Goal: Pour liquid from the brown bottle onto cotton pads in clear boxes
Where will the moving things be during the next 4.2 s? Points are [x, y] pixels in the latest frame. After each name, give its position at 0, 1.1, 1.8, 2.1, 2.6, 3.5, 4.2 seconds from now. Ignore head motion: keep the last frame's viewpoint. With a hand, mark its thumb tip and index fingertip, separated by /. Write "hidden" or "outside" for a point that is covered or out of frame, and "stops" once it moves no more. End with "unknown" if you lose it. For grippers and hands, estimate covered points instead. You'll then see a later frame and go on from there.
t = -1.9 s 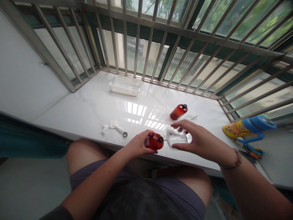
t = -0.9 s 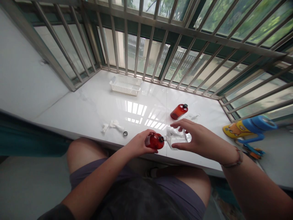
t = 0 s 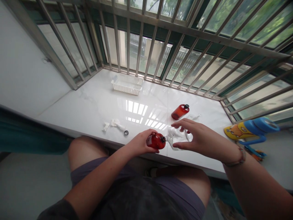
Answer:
right hand: [174, 146]/[172, 128] [179, 141]/[178, 131] [179, 137]/[178, 129] [178, 137]/[178, 130] [177, 135]/[178, 129] [176, 135]/[177, 128] [175, 134]/[176, 127]

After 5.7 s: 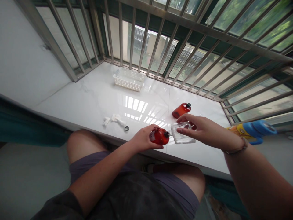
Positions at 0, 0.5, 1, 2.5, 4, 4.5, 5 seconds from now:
open brown bottle: [160, 136] [156, 130] [152, 110] [158, 106] stops
clear square bottle: [183, 133] [181, 134] [193, 133] stops
crumpled white tissue: [107, 122] [107, 122] [107, 122] [106, 119] [158, 160] stops
left hand: [163, 150]/[162, 130] [160, 142]/[156, 124] [157, 114]/[152, 102] [109, 121]/[107, 121] [158, 161]/[156, 159] [157, 157]/[153, 159] [158, 154]/[152, 157]
right hand: [178, 130]/[177, 124] [183, 134]/[180, 126] [188, 136]/[195, 132] [161, 165]/[158, 162] [162, 160]/[160, 159] [159, 161]/[159, 156] [162, 156]/[158, 157]

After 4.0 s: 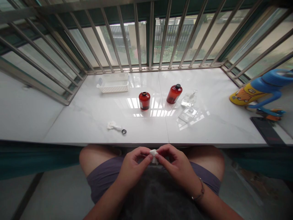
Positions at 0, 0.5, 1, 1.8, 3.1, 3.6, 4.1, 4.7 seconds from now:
crumpled white tissue: [154, 156] [152, 155] [153, 155] [154, 156] [152, 152] [155, 155] [197, 126] [173, 131]
left hand: [153, 157]/[153, 156] [151, 153]/[150, 156] [150, 151]/[147, 155] [149, 153]/[146, 156] [150, 153]/[147, 146] [153, 153]/[151, 155] [125, 147]/[125, 144] [99, 155]/[99, 152]
right hand: [156, 156]/[156, 154] [154, 157]/[156, 151] [157, 151]/[157, 152] [161, 147]/[158, 152] [155, 157]/[154, 152] [155, 155]/[153, 151] [196, 129]/[197, 127] [173, 135]/[173, 133]

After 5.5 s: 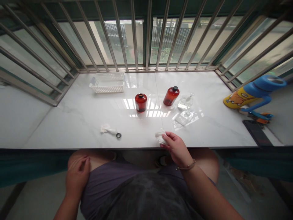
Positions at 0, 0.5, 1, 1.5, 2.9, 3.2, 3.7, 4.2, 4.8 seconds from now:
crumpled white tissue: [161, 137] [173, 126] [150, 134] [162, 131] [161, 141] [131, 152] [126, 157] [88, 138] [87, 137]
left hand: [89, 160]/[89, 159] [89, 160]/[89, 158] [88, 161]/[90, 159] [88, 161]/[89, 159] [88, 160]/[89, 159] [92, 160]/[93, 160] [121, 153]/[124, 154] [81, 134]/[81, 134] [104, 161]/[106, 159]
right hand: [162, 134]/[161, 135] [173, 128]/[174, 127] [152, 139]/[149, 137] [163, 127]/[163, 129] [164, 144]/[161, 142] [135, 154]/[132, 154] [126, 158]/[128, 154] [148, 160]/[147, 158] [159, 143]/[159, 144]

